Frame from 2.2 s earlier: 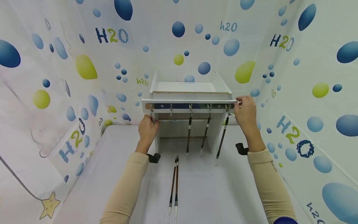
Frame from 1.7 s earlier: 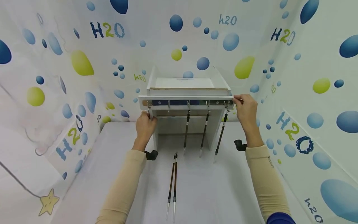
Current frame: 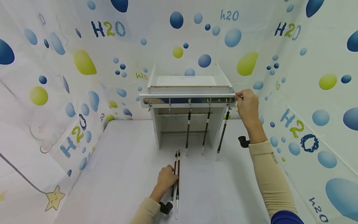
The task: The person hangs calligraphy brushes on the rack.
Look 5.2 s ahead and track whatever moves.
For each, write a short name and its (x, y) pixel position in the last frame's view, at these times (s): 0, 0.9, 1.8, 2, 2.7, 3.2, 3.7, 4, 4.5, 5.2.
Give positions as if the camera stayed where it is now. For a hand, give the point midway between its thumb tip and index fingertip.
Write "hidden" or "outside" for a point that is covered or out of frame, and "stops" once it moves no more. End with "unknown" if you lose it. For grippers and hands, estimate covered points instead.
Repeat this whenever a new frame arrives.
slender brown calligraphy brush: (174, 181) (170, 167) (170, 148) (170, 148) (170, 146) (168, 141) (169, 136) (169, 132) stops
left hand: (171, 174) (167, 159) (166, 144) (167, 143) (165, 140) (165, 140) (165, 137) (166, 134) (167, 131) (166, 131)

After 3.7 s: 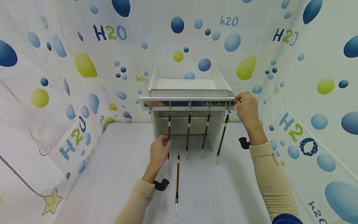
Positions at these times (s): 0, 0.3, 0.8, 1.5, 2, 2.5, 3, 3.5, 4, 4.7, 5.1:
reddish-brown calligraphy brush: (177, 187) (177, 187) (177, 187) (177, 187) (177, 187) (177, 187) (177, 187) (177, 187) (177, 187) (175, 176) (172, 169)
left hand: (165, 139) (166, 137) (167, 134) (166, 133) (165, 133) (163, 146) (171, 168) (175, 178) (174, 180) (172, 169) (170, 163)

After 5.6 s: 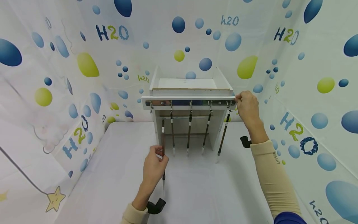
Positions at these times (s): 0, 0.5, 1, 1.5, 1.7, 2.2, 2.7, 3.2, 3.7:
reddish-brown calligraphy brush: (163, 155) (154, 148) (153, 148) (153, 147) (152, 147) (154, 145) (154, 140) (154, 138) (154, 137)
left hand: (159, 152) (150, 148) (149, 147) (148, 145) (148, 145) (149, 144) (150, 142) stops

